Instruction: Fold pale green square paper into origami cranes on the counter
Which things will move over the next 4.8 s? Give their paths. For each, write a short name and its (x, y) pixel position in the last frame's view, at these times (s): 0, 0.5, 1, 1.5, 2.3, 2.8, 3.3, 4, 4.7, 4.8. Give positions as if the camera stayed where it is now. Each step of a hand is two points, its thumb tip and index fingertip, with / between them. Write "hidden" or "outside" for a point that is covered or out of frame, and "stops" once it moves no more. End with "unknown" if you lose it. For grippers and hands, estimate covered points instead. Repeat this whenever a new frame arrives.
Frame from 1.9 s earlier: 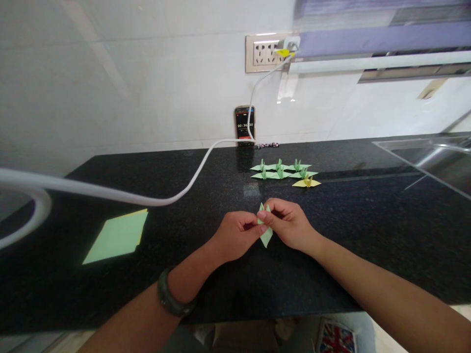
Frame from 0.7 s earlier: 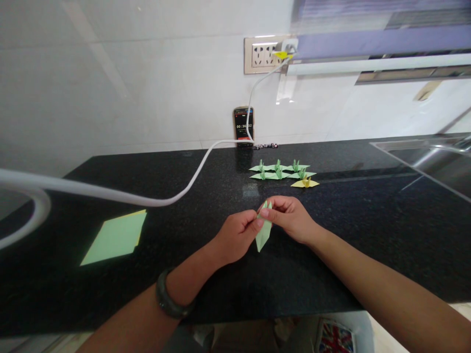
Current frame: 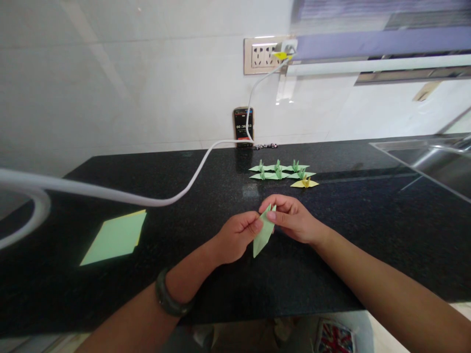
left hand: (264, 221)/(269, 234) (266, 224)/(264, 238) (265, 223)/(267, 233) (261, 218)/(268, 228) (260, 218)/(261, 230) (261, 219)/(259, 232) (261, 219)/(263, 231) (261, 221)/(257, 235) (266, 223)/(262, 231) (265, 223)/(261, 231)
right hand: (268, 216)/(262, 212) (268, 219)/(265, 214) (265, 213)/(264, 214) (262, 211)/(259, 211) (260, 214)/(262, 217) (260, 214)/(262, 216) (261, 216)/(258, 212) (258, 218)/(261, 221) (264, 215)/(261, 209) (264, 215)/(262, 206)

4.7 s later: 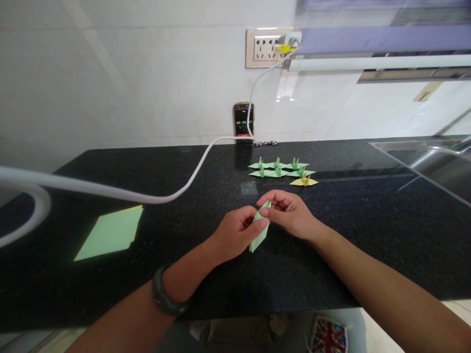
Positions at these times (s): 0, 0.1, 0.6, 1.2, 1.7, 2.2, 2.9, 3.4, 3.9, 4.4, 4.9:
partly folded pale green origami paper: (260, 229) (259, 227) (258, 216) (257, 217) (251, 198) (252, 204) (256, 207) (257, 208) (259, 211) (258, 209) (255, 207)
left hand: (265, 221)/(260, 229) (264, 220)/(259, 228) (260, 216)/(259, 219) (259, 217)/(258, 219) (248, 199)/(253, 212) (255, 208)/(259, 212) (259, 213)/(260, 214) (256, 210)/(247, 200) (259, 216)/(257, 215) (260, 210)/(258, 213) (256, 211)/(255, 213)
right hand: (263, 213)/(260, 206) (263, 212)/(262, 203) (266, 212)/(263, 213) (262, 209)/(263, 212) (268, 205)/(264, 203) (263, 205)/(263, 197) (261, 209)/(262, 208) (261, 211)/(263, 207) (264, 214)/(264, 211) (265, 213)/(262, 216) (259, 209)/(260, 210)

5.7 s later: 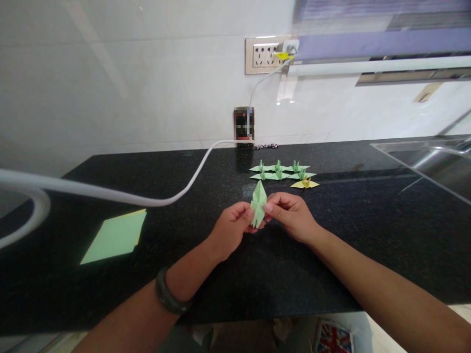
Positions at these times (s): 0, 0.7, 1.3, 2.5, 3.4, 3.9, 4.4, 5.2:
partly folded pale green origami paper: (258, 205) (258, 208) (260, 219) (259, 219) (258, 219) (257, 219) (259, 221) (261, 212)
left hand: (255, 209)/(260, 216) (261, 215)/(261, 211) (257, 215)/(254, 212) (258, 213)/(255, 217) (266, 225)/(267, 229) (267, 225)/(266, 229) (265, 227)/(263, 234) (265, 222)/(259, 236)

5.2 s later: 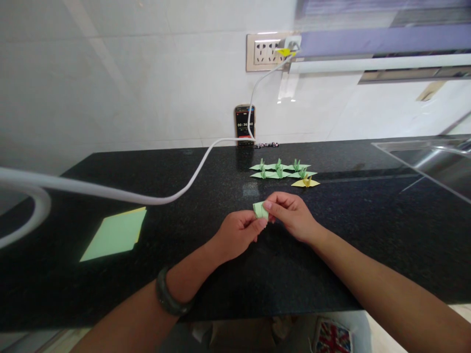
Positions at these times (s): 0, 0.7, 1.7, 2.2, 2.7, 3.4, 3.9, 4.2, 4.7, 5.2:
partly folded pale green origami paper: (261, 211) (261, 219) (257, 222) (257, 220) (255, 218) (259, 218) (259, 217) (257, 219) stops
left hand: (265, 221)/(259, 235) (260, 214)/(261, 226) (259, 213)/(259, 225) (258, 211)/(259, 224) (254, 209)/(255, 213) (254, 212)/(256, 211) (259, 213)/(257, 214) (257, 213)/(255, 217) (258, 214)/(256, 211) (255, 213)/(253, 205)
right hand: (266, 205)/(267, 213) (263, 211)/(265, 220) (260, 214)/(263, 223) (263, 209)/(263, 223) (262, 210)/(264, 222) (262, 214)/(260, 213) (262, 211)/(263, 218) (259, 211)/(262, 219) stops

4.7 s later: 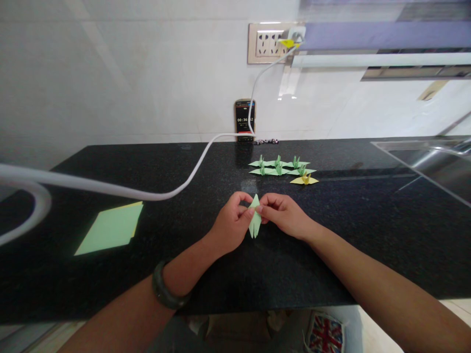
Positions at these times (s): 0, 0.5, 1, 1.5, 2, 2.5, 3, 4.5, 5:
partly folded pale green origami paper: (255, 217) (254, 216) (259, 214) (256, 199) (255, 198) (255, 197) (255, 199) (256, 207) (258, 207)
left hand: (256, 210)/(255, 207) (254, 209)/(252, 201) (256, 219)/(266, 208) (254, 205)/(257, 202) (257, 208)/(255, 207) (257, 207)/(257, 206) (260, 210)/(258, 208) stops
right hand: (258, 208)/(261, 215) (256, 209)/(258, 216) (260, 205)/(262, 211) (259, 209)/(259, 208) (259, 205)/(262, 202) (259, 207)/(262, 207) (262, 209)/(257, 208) (258, 213)/(261, 212) (261, 210)/(267, 215)

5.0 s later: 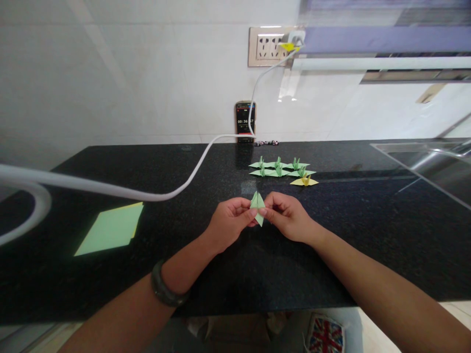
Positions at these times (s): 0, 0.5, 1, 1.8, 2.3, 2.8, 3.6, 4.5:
partly folded pale green origami paper: (258, 208) (253, 211) (251, 219) stops
left hand: (260, 211)/(260, 210) (256, 207)/(258, 214) (256, 206)/(257, 222) stops

